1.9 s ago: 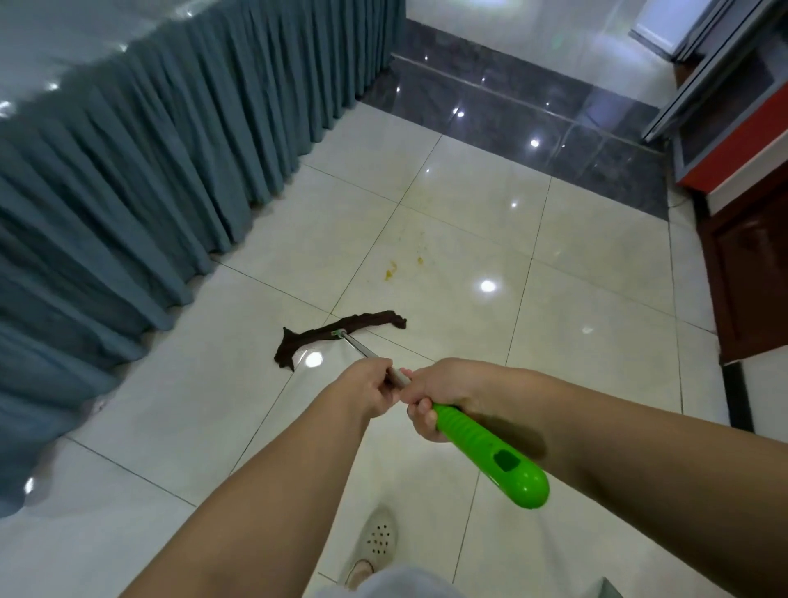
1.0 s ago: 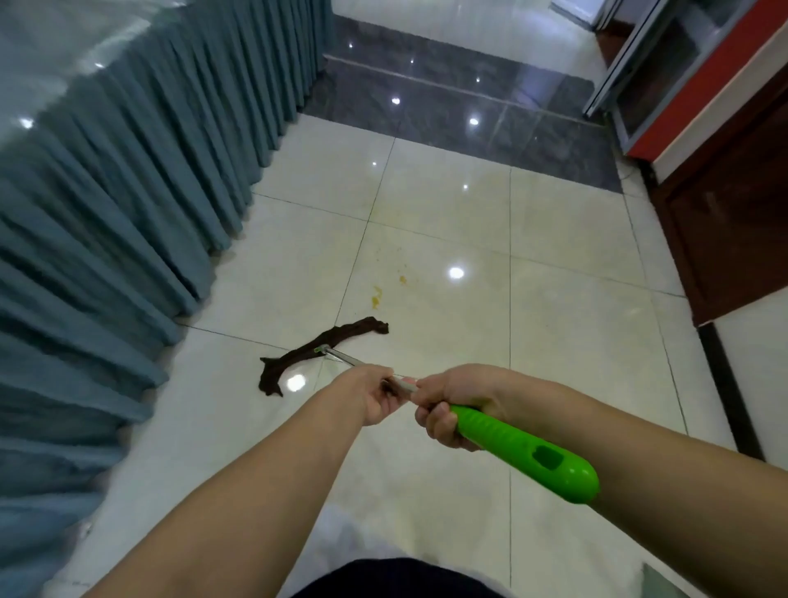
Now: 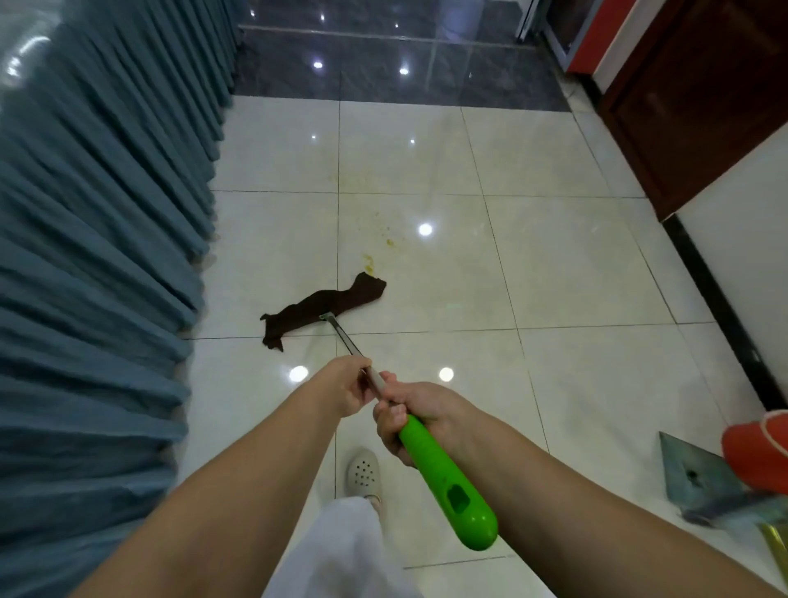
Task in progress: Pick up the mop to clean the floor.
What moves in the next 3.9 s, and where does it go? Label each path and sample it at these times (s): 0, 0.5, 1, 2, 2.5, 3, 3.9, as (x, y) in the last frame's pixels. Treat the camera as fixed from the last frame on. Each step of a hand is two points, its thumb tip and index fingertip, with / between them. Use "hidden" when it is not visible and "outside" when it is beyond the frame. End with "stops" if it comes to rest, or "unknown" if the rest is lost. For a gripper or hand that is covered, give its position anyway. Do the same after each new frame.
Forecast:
flat mop with green grip and brown cloth: (352, 348) (414, 534) outside (506, 333) (549, 309) (727, 406) (775, 407)
left hand: (371, 366)/(378, 375) (433, 532)/(443, 552) outside (506, 359)/(502, 365) (542, 334)/(545, 339) (696, 414)/(714, 426) (752, 424)/(768, 431)
right hand: (373, 400)/(383, 390) outside outside (531, 381)/(539, 367) (582, 345)/(600, 340) outside outside

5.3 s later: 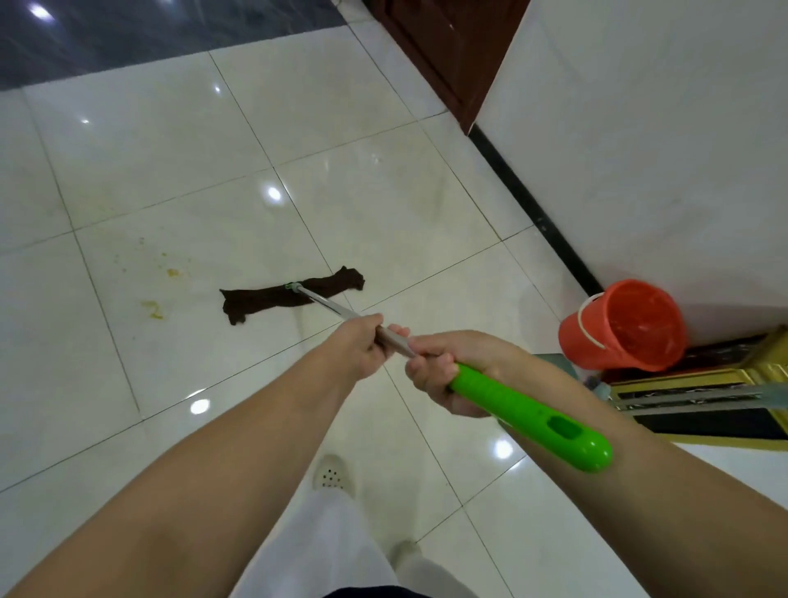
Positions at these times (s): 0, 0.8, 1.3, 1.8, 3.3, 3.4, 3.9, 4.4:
flat mop with green grip and brown cloth: (350, 314) (400, 428) (528, 597) outside outside outside outside outside
left hand: (384, 317)/(390, 321) (427, 440)/(440, 448) (572, 583)/outside outside (256, 568)/(260, 593) (208, 551)/(208, 576) outside outside
right hand: (402, 344)/(404, 339) (462, 497)/(461, 492) outside outside outside outside outside outside

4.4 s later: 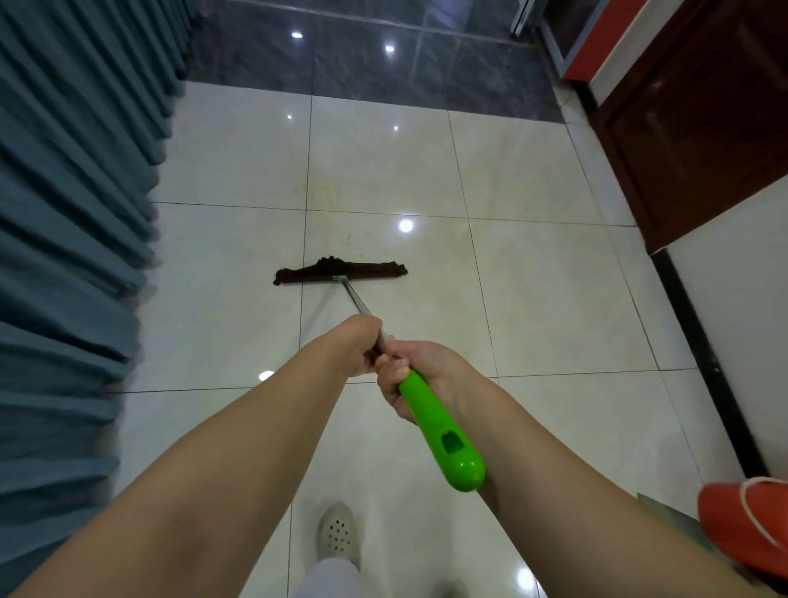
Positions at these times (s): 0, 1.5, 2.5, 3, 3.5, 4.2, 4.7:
flat mop with green grip and brown cloth: (363, 309) (480, 181) (363, 96) (321, 70) (329, 119) (333, 225) (333, 266)
left hand: (377, 341)/(390, 344) (484, 205)/(499, 207) (380, 129)/(390, 123) (334, 101)/(340, 95) (345, 147)/(353, 144) (372, 254)/(379, 256) (376, 290)/(375, 288)
right hand: (377, 344)/(379, 347) (517, 205)/(515, 196) (394, 108)/(394, 105) (338, 86)/(336, 77) (354, 140)/(347, 137) (362, 243)/(376, 247) (366, 286)/(377, 297)

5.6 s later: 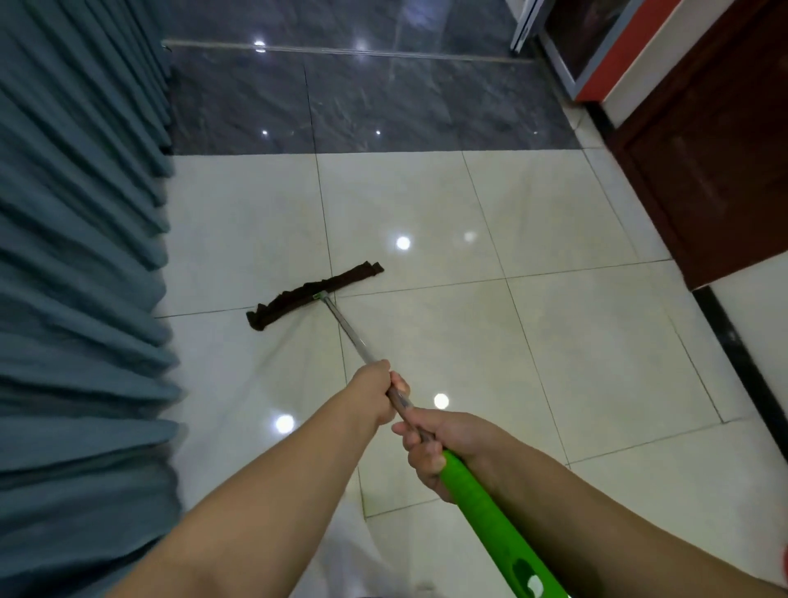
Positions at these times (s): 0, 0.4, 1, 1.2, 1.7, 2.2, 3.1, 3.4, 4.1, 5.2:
flat mop with green grip and brown cloth: (367, 355) (320, 247) (343, 250) (332, 229) (329, 148) (324, 109) (270, 43) (271, 33) (302, 100) (439, 334)
left hand: (388, 367)/(388, 371) (344, 273)/(342, 272) (375, 272)/(377, 279) (360, 254)/(362, 260) (352, 179)/(355, 183) (353, 144)/(357, 143) (301, 93)/(301, 82) (296, 82)/(296, 76) (324, 149)/(327, 149) (454, 391)/(456, 395)
right hand: (398, 420)/(400, 436) (328, 283)/(335, 281) (355, 256)/(365, 275) (335, 252)/(347, 255) (336, 150)/(339, 152) (346, 99)/(344, 103) (276, 36)/(277, 34) (271, 20)/(272, 15) (309, 104)/(307, 106) (439, 393)/(433, 391)

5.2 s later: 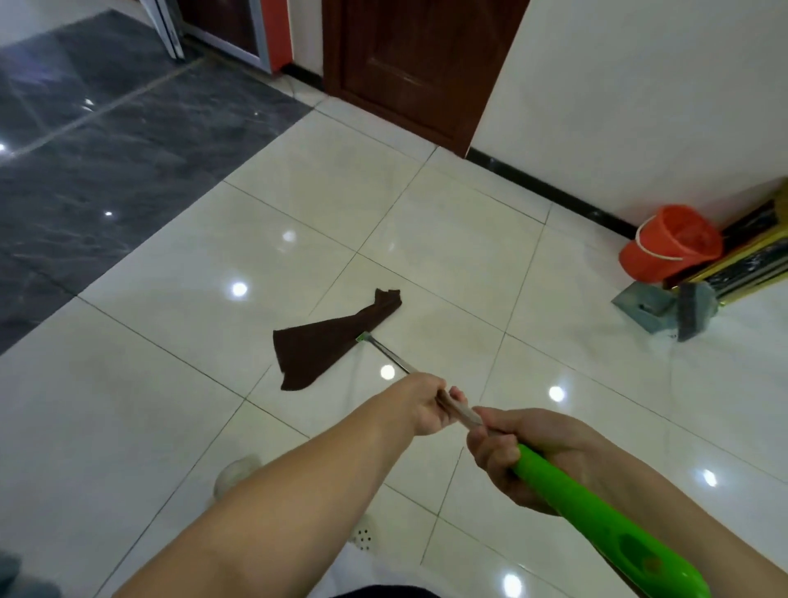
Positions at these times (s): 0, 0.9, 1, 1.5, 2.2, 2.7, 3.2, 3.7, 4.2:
flat mop with green grip and brown cloth: (408, 369) (335, 310) (322, 292) (284, 229) (310, 151) (324, 93) (316, 40) (320, 42) (316, 57)
left hand: (445, 389)/(452, 392) (378, 328)/(385, 333) (363, 313)/(370, 317) (308, 262)/(315, 274) (328, 183)/(334, 196) (338, 129)/(341, 130) (328, 83)/(327, 81) (327, 81)/(332, 94) (324, 101)/(323, 103)
right hand: (467, 419)/(465, 424) (371, 328)/(363, 323) (347, 301)/(343, 300) (284, 228)/(275, 218) (309, 141)/(304, 133) (321, 77)/(315, 77) (308, 20)/(301, 12) (308, 19)/(305, 14) (300, 44)/(296, 29)

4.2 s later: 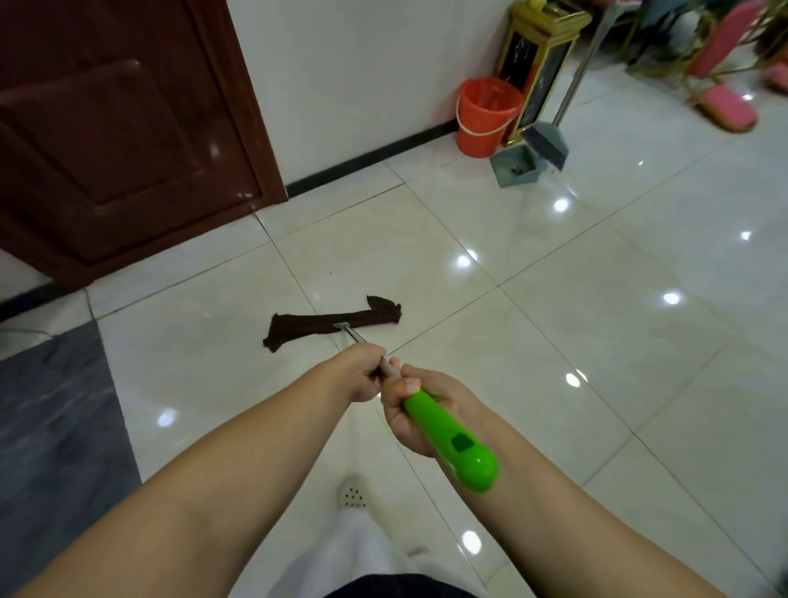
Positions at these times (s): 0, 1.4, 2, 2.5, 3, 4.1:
flat mop with green grip and brown cloth: (361, 340) (409, 227) (370, 170) (392, 102) (405, 73) (381, 0)
left hand: (384, 356)/(394, 361) (427, 249)/(431, 251) (386, 195)/(391, 193) (402, 130)/(406, 124) (411, 99)/(418, 91) (377, 35)/(378, 41)
right hand: (391, 366)/(388, 364) (440, 233)/(442, 226) (386, 168)/(389, 156) (409, 95)/(407, 85) (421, 65)/(420, 59) outside

